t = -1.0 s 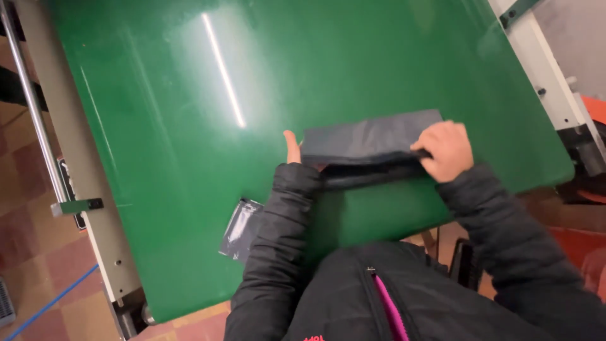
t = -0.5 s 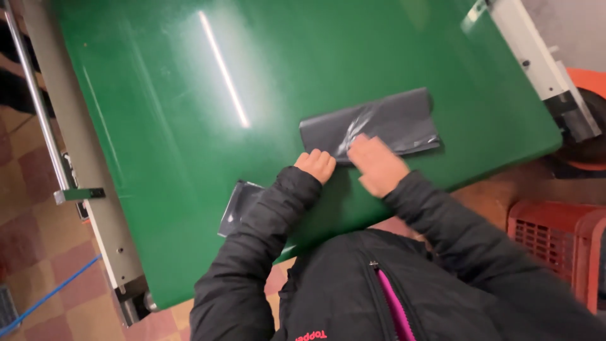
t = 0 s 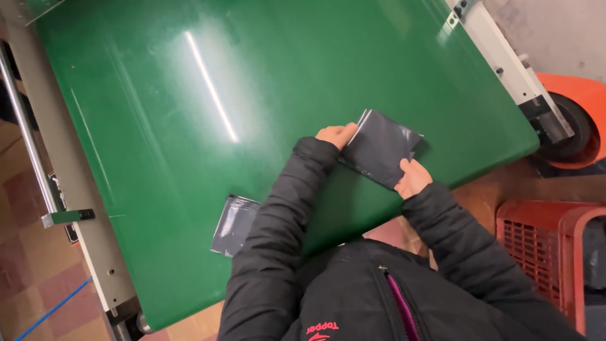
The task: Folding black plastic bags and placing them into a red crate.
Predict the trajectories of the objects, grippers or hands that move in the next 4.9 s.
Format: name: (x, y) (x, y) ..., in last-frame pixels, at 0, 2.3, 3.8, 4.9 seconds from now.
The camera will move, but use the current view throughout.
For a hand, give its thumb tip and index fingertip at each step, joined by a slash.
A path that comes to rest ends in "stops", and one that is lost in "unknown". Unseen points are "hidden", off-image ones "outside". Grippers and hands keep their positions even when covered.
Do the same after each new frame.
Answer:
black plastic bag: (382, 148) (402, 199) hidden hidden
black plastic bag: hidden (199, 145) (199, 145) (204, 202)
left hand: (356, 127)/(349, 139) (352, 243)/(353, 248) (328, 265)/(313, 245) (249, 304)/(228, 295)
right hand: (402, 160)/(393, 154) (447, 204)/(451, 176) unknown

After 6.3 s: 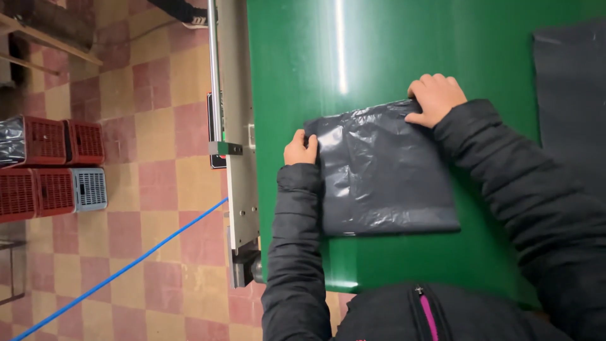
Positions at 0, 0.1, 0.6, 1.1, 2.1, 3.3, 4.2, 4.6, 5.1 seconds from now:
black plastic bag: (383, 172) (383, 173) (404, 172) (454, 183) (472, 234) outside stops
black plastic bag: (573, 104) (573, 104) (573, 104) (573, 104) (573, 104) (598, 142) outside outside outside
left hand: (314, 136)/(306, 134) (318, 135)/(308, 131) (311, 139)/(347, 137) (373, 191)/(372, 185) (419, 196)/(407, 183) (505, 90)/(493, 85) (528, 137)/(531, 115) (566, 194)/(561, 190) outside
right hand: (408, 118)/(412, 98) (407, 117)/(413, 102) (447, 185)/(440, 182) (454, 197)/(453, 187) (481, 267)/(469, 255) outside outside outside outside

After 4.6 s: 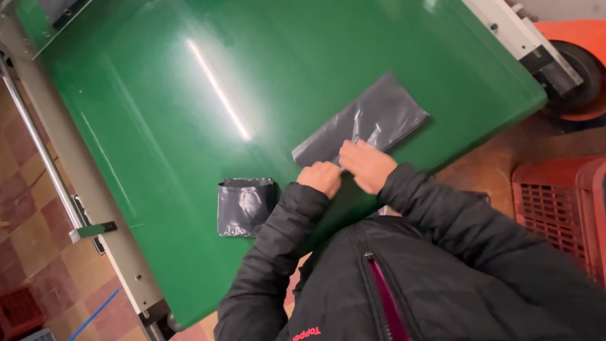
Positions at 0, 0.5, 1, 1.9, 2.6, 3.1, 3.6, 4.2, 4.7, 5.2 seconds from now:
black plastic bag: (246, 207) (246, 207) (292, 183) hidden (322, 162) hidden hidden hidden hidden hidden
black plastic bag: (365, 123) (382, 137) (340, 165) (294, 197) (370, 155) (340, 166) (441, 201) outside hidden hidden
black plastic bag: hidden hidden hidden (224, 165) (224, 165) (224, 165) (224, 165) (224, 165) (224, 165) (227, 129)
left hand: (338, 177)/(335, 176) (361, 127)/(343, 118) (278, 173)/(248, 155) (277, 184)/(268, 168) (304, 152)/(302, 147) (313, 146)/(314, 145) (383, 192)/(395, 168) (400, 195)/(401, 177) (398, 220)/(394, 201) (245, 238)/(239, 226)
right hand: (358, 175)/(344, 159) (406, 147)/(404, 146) (366, 158)/(368, 142) (338, 172)/(329, 154) (391, 147)/(388, 128) (356, 158)/(356, 141) (413, 200)/(415, 161) outside (562, 202)/(569, 184) (323, 227)/(307, 199)

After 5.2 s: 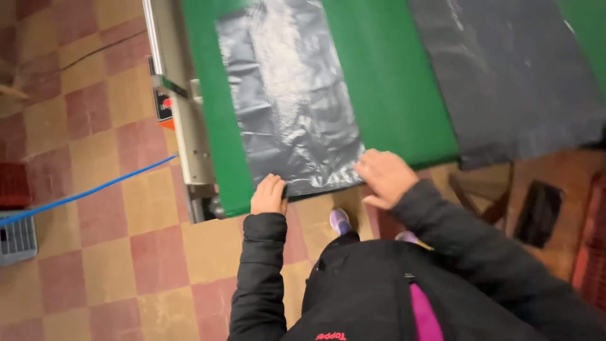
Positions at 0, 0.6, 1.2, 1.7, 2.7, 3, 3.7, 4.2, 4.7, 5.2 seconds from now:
black plastic bag: (289, 95) (318, 125) (314, 144) (299, 138) (305, 138) (306, 142) (312, 154) stops
black plastic bag: (507, 71) (507, 71) (507, 71) (507, 71) (507, 71) (507, 71) (459, 111) (410, 108) (411, 99) (430, 108)
left hand: (284, 195)/(283, 181) (254, 146)/(253, 145) (238, 95)/(229, 95) (234, 121)/(261, 114) (268, 125)/(281, 134) (287, 137)/(276, 145) (478, 163)/(489, 152) (376, 43)/(371, 39) (423, 36)/(417, 33) (399, 77)/(395, 55)
right hand: (371, 198)/(365, 165) (362, 112)/(358, 106) (310, 64)/(309, 52) (321, 88)/(313, 81) (323, 146)/(317, 143) (348, 152)/(339, 154) (570, 158)/(572, 147) (482, 17)/(490, 2) outside (516, 66)/(508, 54)

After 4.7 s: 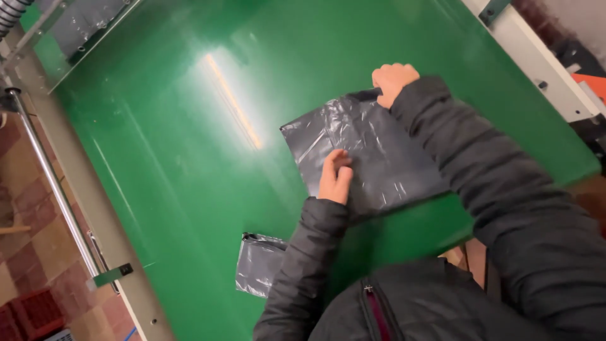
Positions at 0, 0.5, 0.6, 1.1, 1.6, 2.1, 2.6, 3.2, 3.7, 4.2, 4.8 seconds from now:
black plastic bag: (259, 265) (259, 265) (259, 265) (259, 265) (299, 248) (341, 267) (355, 256) (328, 200) hidden hidden hidden
black plastic bag: (365, 153) (385, 179) (391, 181) (450, 195) (468, 199) (540, 246) (578, 299) (368, 223) (343, 230) outside outside
left hand: (343, 166)/(340, 151) (334, 191)/(323, 170) (358, 214)/(342, 187) (412, 179)/(414, 186) (288, 250)/(263, 236) (309, 289)/(310, 279) (322, 276)/(318, 265) (330, 202)/(326, 194) (316, 212)/(316, 204) (362, 338)/(377, 324) (390, 271)/(393, 263)
right hand: (383, 103)/(381, 89) (446, 196)/(434, 186) (437, 205)/(426, 190) (446, 221)/(442, 218) (483, 212)/(492, 204) (560, 256)/(582, 253) outside (399, 230)/(410, 211) (367, 234)/(376, 221) outside/(415, 324) outside

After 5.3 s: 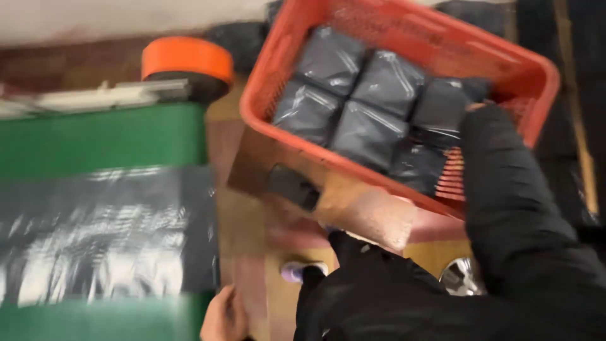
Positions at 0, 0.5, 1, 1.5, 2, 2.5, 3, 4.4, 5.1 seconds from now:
black plastic bag: (109, 235) (109, 235) (109, 235) (109, 235) (109, 235) (109, 235) (109, 235) (93, 241) (91, 280)
left hand: (234, 294)/(227, 288) outside outside outside outside outside outside (198, 274)/(189, 259) (62, 326)/(56, 330)

